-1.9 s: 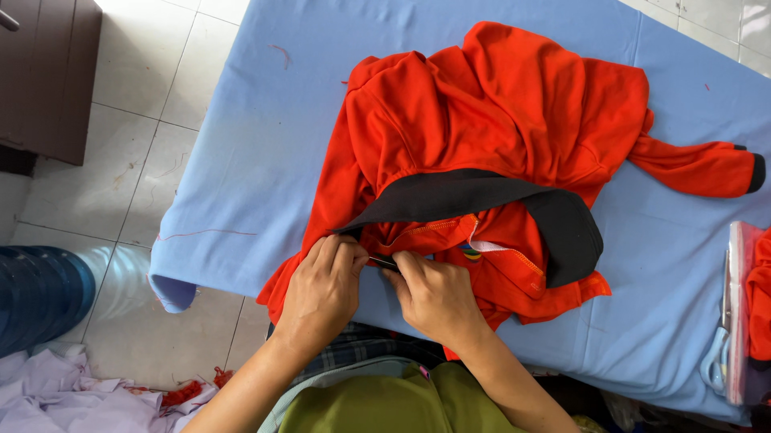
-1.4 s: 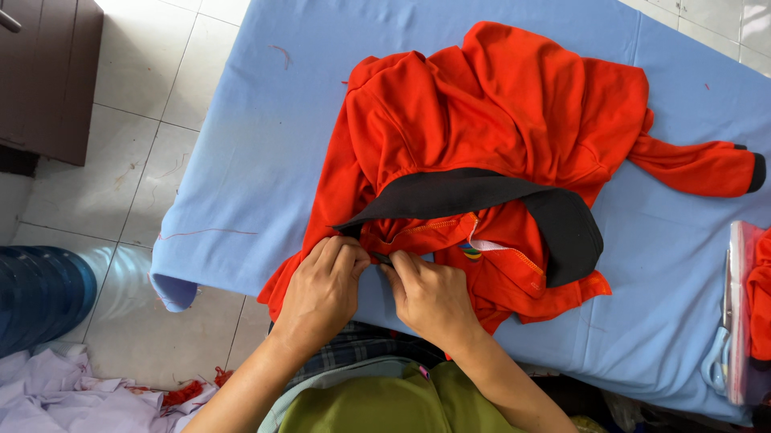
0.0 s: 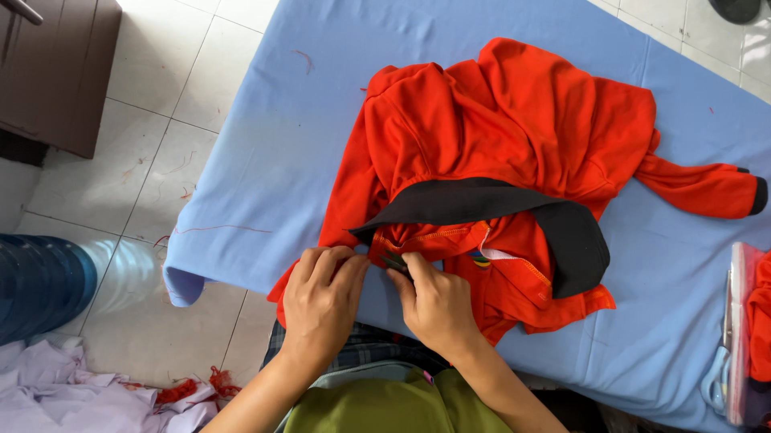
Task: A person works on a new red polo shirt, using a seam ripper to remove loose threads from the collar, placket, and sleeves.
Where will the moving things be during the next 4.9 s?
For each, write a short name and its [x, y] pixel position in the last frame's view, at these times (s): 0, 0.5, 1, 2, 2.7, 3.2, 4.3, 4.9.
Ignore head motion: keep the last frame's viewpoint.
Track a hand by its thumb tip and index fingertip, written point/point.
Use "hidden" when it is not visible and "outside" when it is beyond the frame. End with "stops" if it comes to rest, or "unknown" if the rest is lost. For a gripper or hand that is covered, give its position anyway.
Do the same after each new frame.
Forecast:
small black thread snips: [396, 263] [390, 264] [388, 259] [368, 270] [364, 269] [587, 310] [588, 306] [592, 305]
left hand: [361, 262]/[364, 265] [366, 268]/[364, 275] [349, 278]/[353, 287] [338, 240]/[339, 243] [341, 237]/[339, 246] [231, 224]/[213, 237] [516, 260]/[512, 258] [500, 243]/[499, 246]
right hand: [393, 280]/[404, 266] [388, 278]/[399, 268] [391, 276]/[398, 271] [368, 264]/[355, 284] [363, 252]/[349, 275] [571, 308]/[540, 322] [555, 290]/[555, 288] [562, 287]/[561, 285]

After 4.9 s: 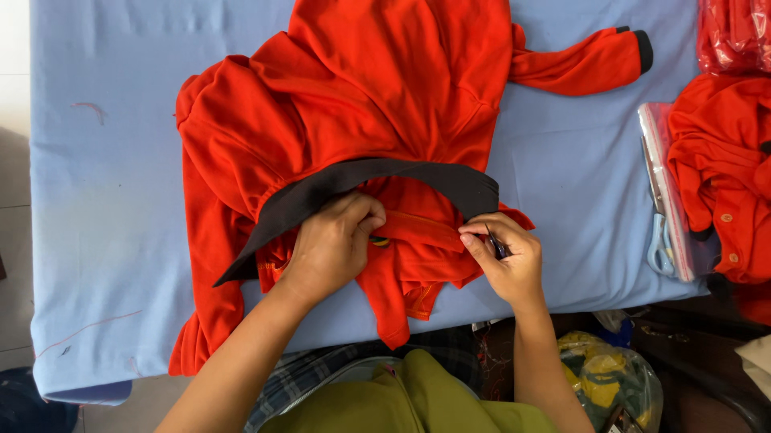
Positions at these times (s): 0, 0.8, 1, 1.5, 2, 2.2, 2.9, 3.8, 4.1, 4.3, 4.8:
small black thread snips: [496, 245] [398, 227] [406, 224] [441, 314] [504, 326] [495, 331] [488, 327] [423, 317] [421, 322] [423, 317] [463, 318]
left hand: [384, 221]/[385, 224] [382, 220]/[385, 227] [381, 221]/[383, 225] [276, 351]/[289, 379] outside/[229, 415] [302, 386]/[304, 370] [404, 324]/[410, 324] [401, 320]/[406, 321] [400, 318]/[406, 317] [401, 319]/[406, 319] [387, 378]/[388, 379]
right hand: [463, 239]/[463, 236] [392, 241]/[406, 243] [407, 235]/[411, 242] [419, 323]/[429, 316] [466, 336]/[474, 342] [456, 344]/[463, 349] [463, 336]/[462, 322] [422, 330]/[433, 328] [419, 333]/[431, 330] [420, 328]/[432, 324] [444, 323]/[455, 326]

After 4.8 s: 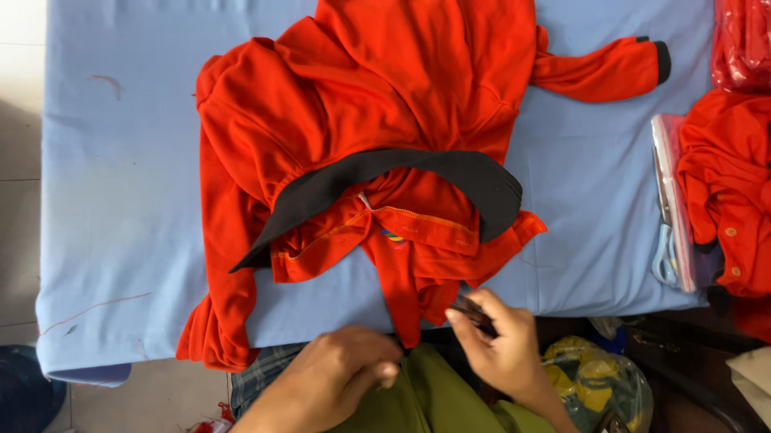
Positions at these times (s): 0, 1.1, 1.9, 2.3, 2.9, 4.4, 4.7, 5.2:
small black thread snips: [475, 315] [421, 186] [441, 169] [431, 172] [453, 167] [412, 177] [411, 176] [395, 190]
left hand: [398, 371]/[398, 372] [376, 230]/[378, 150] [388, 219]/[372, 170] [389, 185]/[384, 176] [355, 179]/[357, 186] [360, 180]/[362, 187] [361, 187]/[362, 185] [345, 187]/[352, 180]
right hand: [455, 319]/[465, 322] [387, 202]/[387, 190] [418, 189]/[417, 184] [407, 192]/[407, 191] [433, 185]/[426, 173] [399, 189]/[393, 187] [398, 191]/[392, 188] [376, 198]/[379, 192]

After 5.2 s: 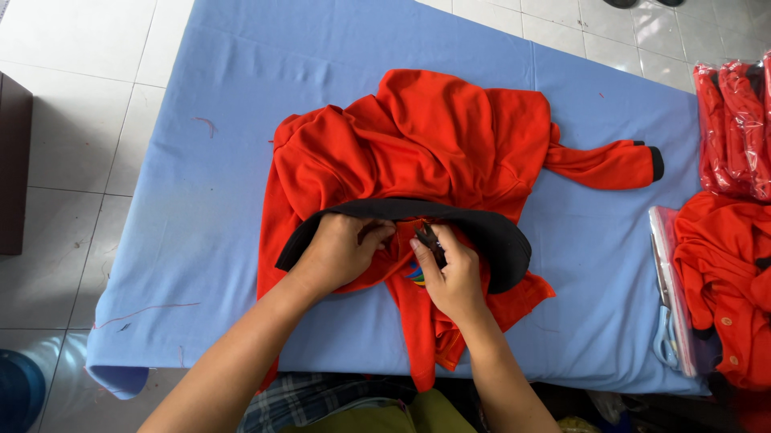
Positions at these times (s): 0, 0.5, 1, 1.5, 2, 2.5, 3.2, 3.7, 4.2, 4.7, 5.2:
small black thread snips: [430, 242] [406, 241] [412, 238] [486, 226] [452, 248] [461, 245] [466, 249] [455, 306] [406, 257] [426, 270] [471, 255]
left hand: [387, 233]/[393, 229] [389, 235]/[393, 232] [390, 234]/[391, 236] [186, 337]/[210, 345] unknown
right hand: [413, 246]/[416, 242] [408, 252]/[412, 245] [410, 247]/[413, 243] [474, 235]/[474, 248] [421, 252]/[430, 234] [435, 252]/[432, 244] [439, 261]/[442, 250] [418, 306]/[418, 309] [406, 266]/[412, 261] [413, 270]/[417, 271] [434, 260]/[436, 244]

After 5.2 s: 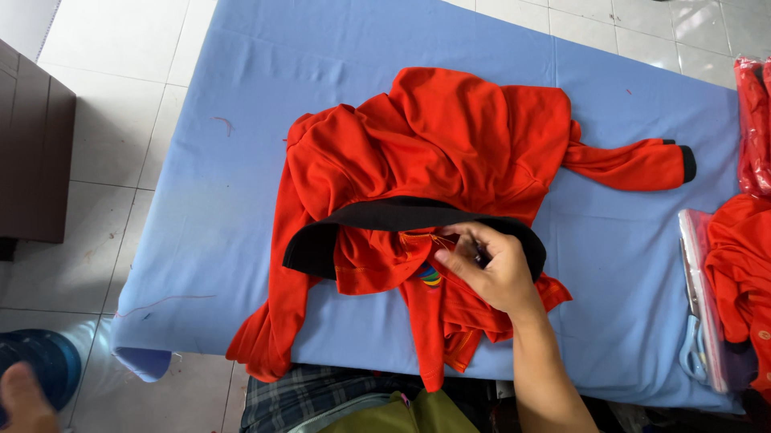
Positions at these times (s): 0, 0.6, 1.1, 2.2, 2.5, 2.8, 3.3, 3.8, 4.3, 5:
small black thread snips: [479, 255] [467, 247] [458, 257] [430, 229] [474, 239] [483, 238] [474, 239] [478, 237] stops
right hand: [442, 259]/[444, 243] [435, 251]/[433, 250] [422, 249]/[435, 254] [429, 239]/[431, 244] [455, 236]/[452, 249] [464, 230]/[466, 255] [457, 231]/[469, 258] [458, 229]/[460, 250] [456, 230]/[460, 251] [457, 232]/[471, 259]

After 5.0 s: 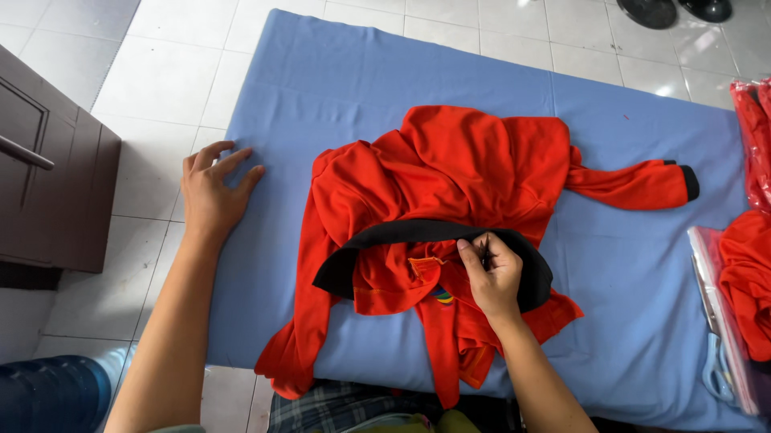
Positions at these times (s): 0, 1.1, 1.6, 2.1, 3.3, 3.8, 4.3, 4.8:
red polo shirt with black collar: [434, 220] [440, 223] [576, 256] [483, 166] [487, 139] [475, 139] stops
small black thread snips: [487, 255] [606, 270] hidden hidden hidden [566, 222] [588, 240] [495, 206]
left hand: [260, 175]/[248, 159] [344, 267]/[337, 241] [366, 235]/[389, 232] unknown
right hand: [464, 248]/[478, 272] [571, 266]/[575, 261] outside outside [541, 203]/[558, 188] [541, 225]/[563, 206] [556, 246]/[568, 235] [458, 206]/[460, 190]

